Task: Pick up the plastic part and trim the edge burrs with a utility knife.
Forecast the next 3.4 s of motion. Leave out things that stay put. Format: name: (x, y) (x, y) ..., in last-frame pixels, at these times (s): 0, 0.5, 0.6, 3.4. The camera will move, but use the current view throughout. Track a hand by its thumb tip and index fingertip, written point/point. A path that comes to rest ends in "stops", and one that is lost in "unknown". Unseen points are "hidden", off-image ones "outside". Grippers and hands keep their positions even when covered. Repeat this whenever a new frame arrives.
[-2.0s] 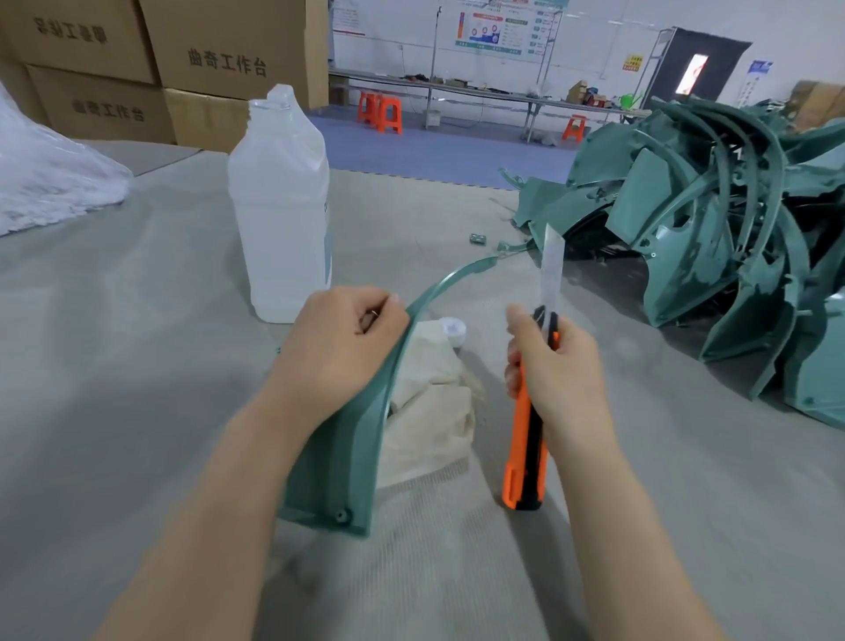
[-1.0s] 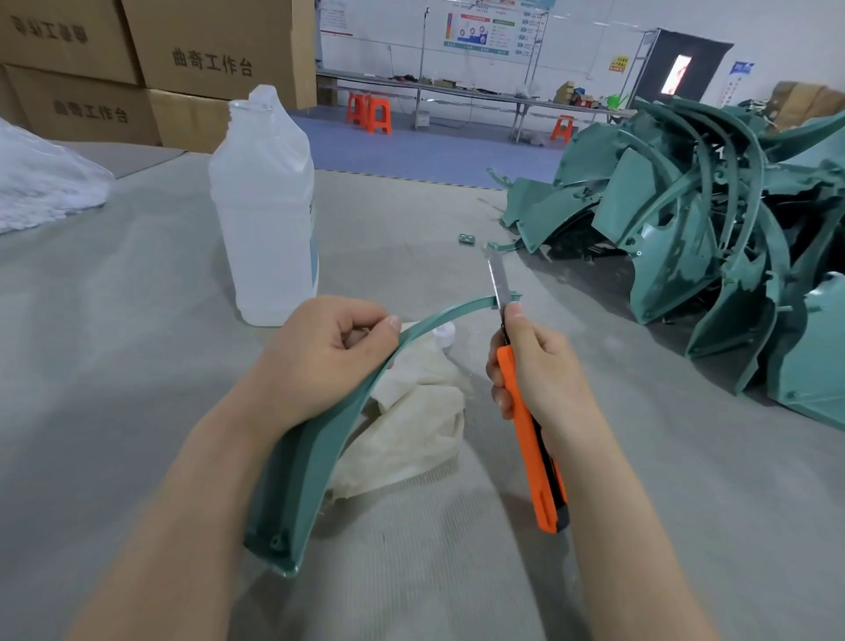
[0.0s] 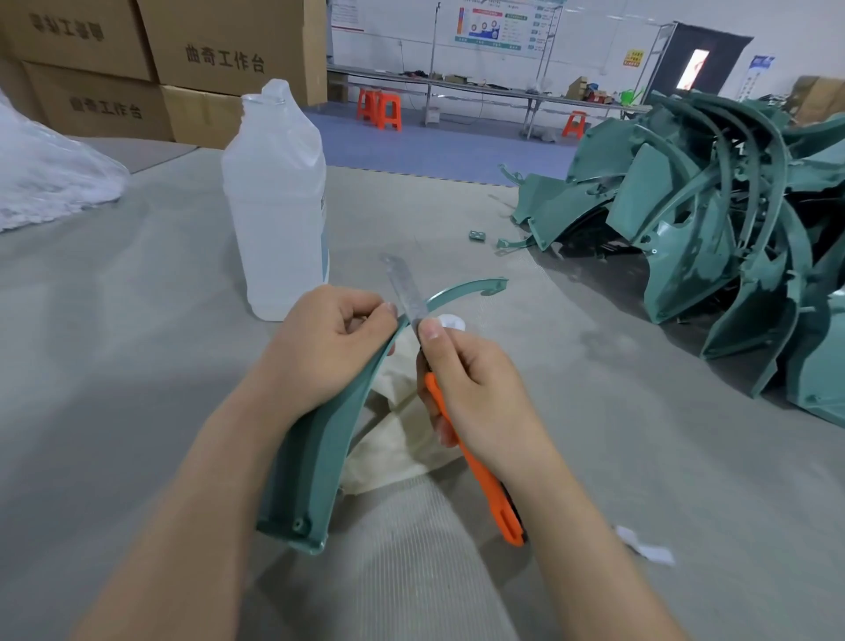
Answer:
green curved plastic part: (343, 407) (336, 403) (340, 401) (328, 374)
orange and black utility knife: (462, 436) (431, 433) (466, 409) (542, 419)
left hand: (397, 302)/(383, 350) (393, 293)/(378, 343) (391, 292)/(393, 341) (374, 312)/(377, 347)
right hand: (423, 317)/(434, 388) (387, 348)/(408, 413) (434, 311)/(436, 383) (516, 320)/(497, 356)

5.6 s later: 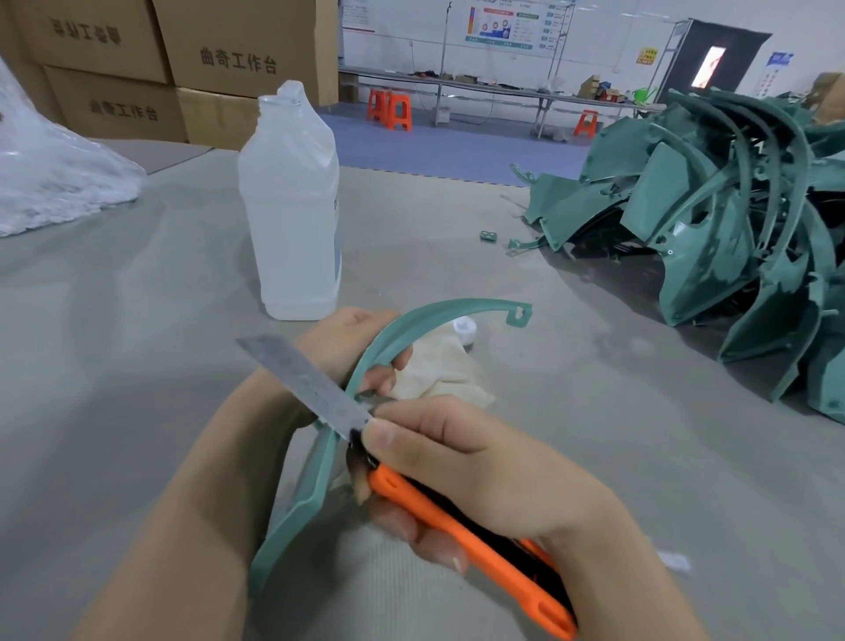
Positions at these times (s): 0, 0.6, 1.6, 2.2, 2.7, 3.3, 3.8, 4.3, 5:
green curved plastic part: (354, 383) (366, 422) (378, 427) (380, 429) (381, 427) (379, 431) (364, 427) (370, 421) (369, 420)
orange and black utility knife: (429, 509) (519, 420) (526, 420) (505, 426) (486, 431) (525, 426) (499, 440) (513, 413) (496, 422)
left hand: (405, 325)/(397, 364) (403, 314)/(388, 362) (403, 297)/(430, 337) (410, 301)/(442, 354) (398, 328)/(424, 338) (399, 293)/(395, 327) (385, 290)/(403, 336) (385, 288)/(416, 331) (390, 285)/(401, 335)
right hand: (358, 431)/(368, 498) (483, 321)/(476, 382) (481, 339)/(500, 404) (460, 335)/(482, 405) (439, 353)/(473, 417) (476, 364)/(509, 423) (447, 385)/(491, 440) (473, 339)/(489, 400) (458, 344)/(475, 408)

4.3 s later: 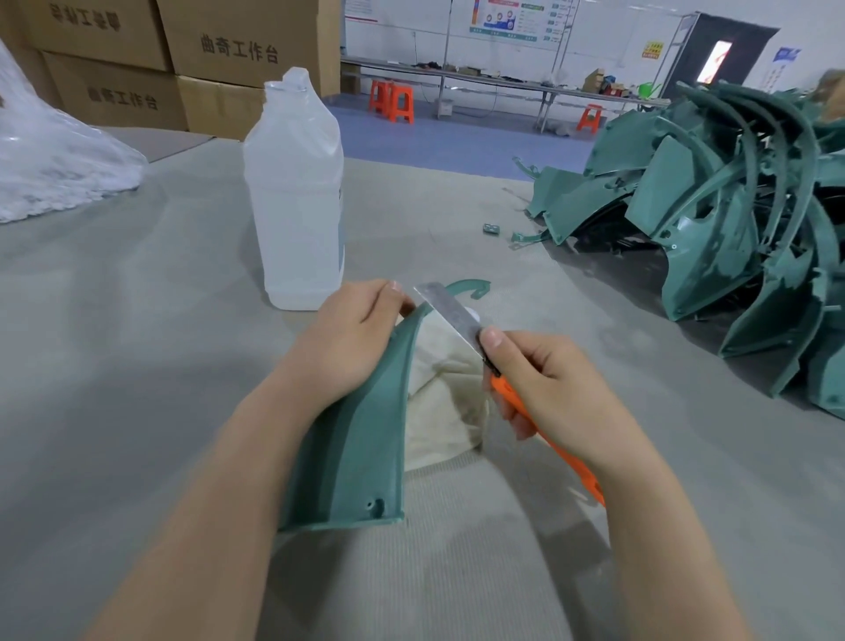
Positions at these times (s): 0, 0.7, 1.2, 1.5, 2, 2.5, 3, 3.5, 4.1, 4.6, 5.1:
green curved plastic part: (374, 410) (373, 409) (372, 408) (372, 408) (364, 428) (368, 396) (385, 406) (404, 417) (394, 412) (393, 413) (380, 408)
orange and black utility knife: (518, 403) (501, 411) (498, 409) (491, 416) (457, 459) (571, 420) (532, 402) (532, 402) (532, 402) (532, 402) (524, 388)
left hand: (391, 278)/(421, 321) (395, 275)/(406, 325) (400, 279)/(436, 336) (398, 285)/(391, 328) (382, 272)/(412, 316) (345, 246)/(376, 287) (366, 253)/(365, 307) (390, 270)/(380, 320) (382, 268)/(373, 320) (380, 269)/(369, 320) (369, 268)/(366, 319)
right hand: (478, 329)/(493, 390) (463, 334)/(479, 398) (459, 330)/(475, 393) (452, 338)/(472, 403) (402, 400)/(437, 459) (539, 340)/(535, 368) (528, 322)/(521, 329) (428, 343)/(453, 383) (502, 326)/(504, 323) (513, 339)/(540, 334) (492, 353)/(491, 341)

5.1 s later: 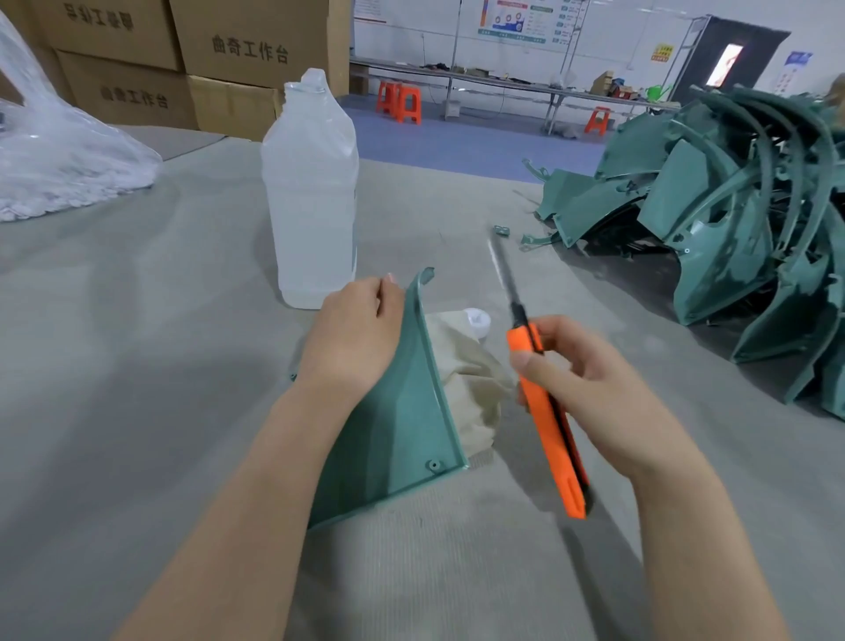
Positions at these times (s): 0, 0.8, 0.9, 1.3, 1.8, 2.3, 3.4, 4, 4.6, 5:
green curved plastic part: (393, 407) (395, 409) (395, 410) (394, 410) (392, 412) (391, 408) (397, 420) (406, 418) (406, 420) (395, 414)
orange and black utility knife: (541, 390) (484, 379) (483, 379) (481, 381) (480, 384) (475, 393) (528, 348) (528, 348) (528, 348) (574, 387)
left hand: (384, 268)/(380, 319) (399, 263)/(391, 310) (398, 266)/(389, 310) (401, 265)/(405, 310) (407, 268)/(399, 324) (389, 278)/(417, 313) (403, 276)/(387, 329) (413, 278)/(390, 332) (415, 279)/(391, 333) (412, 280)/(384, 329)
right hand: (507, 355)/(506, 342) (446, 372)/(487, 388) (446, 372)/(487, 386) (444, 378)/(485, 389) (440, 380)/(481, 391) (430, 392)/(474, 402) (431, 343)/(439, 365) (544, 311)/(531, 362) (546, 357)/(533, 319) (546, 343)/(547, 352)

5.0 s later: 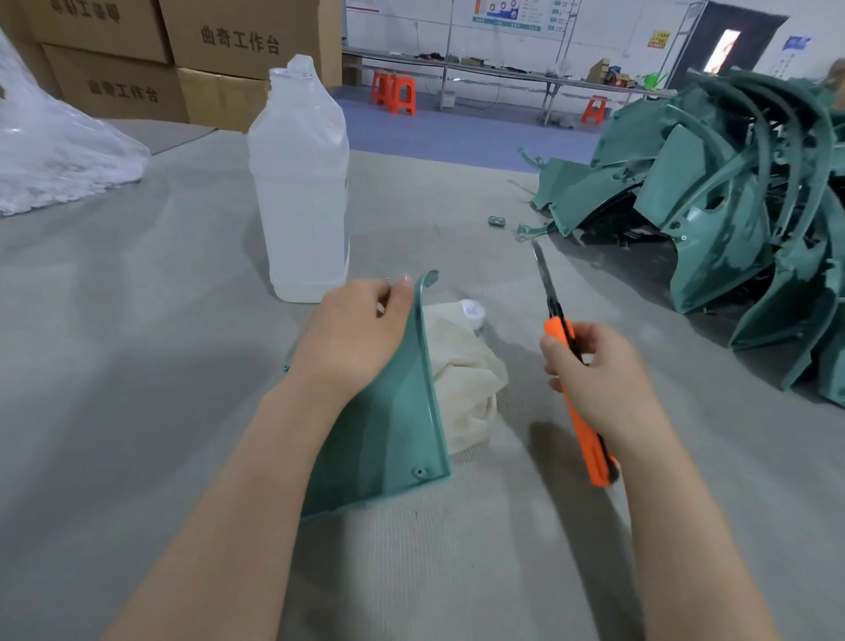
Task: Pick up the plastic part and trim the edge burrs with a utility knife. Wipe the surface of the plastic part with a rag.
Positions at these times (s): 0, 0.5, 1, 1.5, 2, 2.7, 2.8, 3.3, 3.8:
green curved plastic part: (389, 407) (390, 402) (387, 401) (384, 398) (358, 387) (362, 391) (358, 391) (339, 376) (372, 387)
orange and black utility knife: (570, 377) (480, 372) (472, 374) (464, 385) (469, 393) (461, 398) (457, 401) (515, 355) (553, 369)
left hand: (405, 271)/(377, 322) (390, 282)/(384, 317) (389, 298)/(394, 330) (396, 290)/(392, 320) (373, 271)/(383, 303) (370, 276)/(388, 305) (367, 272)/(386, 303) (318, 251)/(328, 292) (345, 245)/(343, 288)
right hand: (541, 333)/(543, 342) (448, 362)/(489, 380) (443, 366)/(481, 384) (426, 380)/(461, 392) (427, 384)/(468, 403) (423, 385)/(463, 402) (422, 392)/(454, 404) (468, 340)/(492, 359) (533, 351)/(550, 332)

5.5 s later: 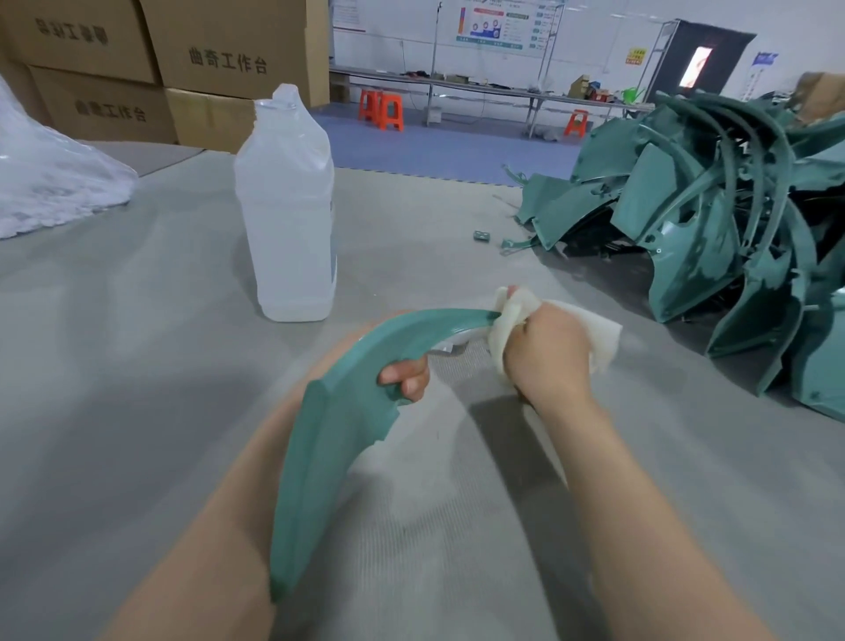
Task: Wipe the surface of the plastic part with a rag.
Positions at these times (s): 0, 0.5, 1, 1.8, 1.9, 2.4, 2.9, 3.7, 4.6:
green curved plastic part: hidden hidden (388, 347) (387, 413) (385, 407) (400, 357) (404, 353) (357, 268) (342, 270)
cream cloth rag: hidden (408, 303) (520, 344) (388, 310) (363, 304) (493, 286) (462, 293) (429, 301) (382, 296)

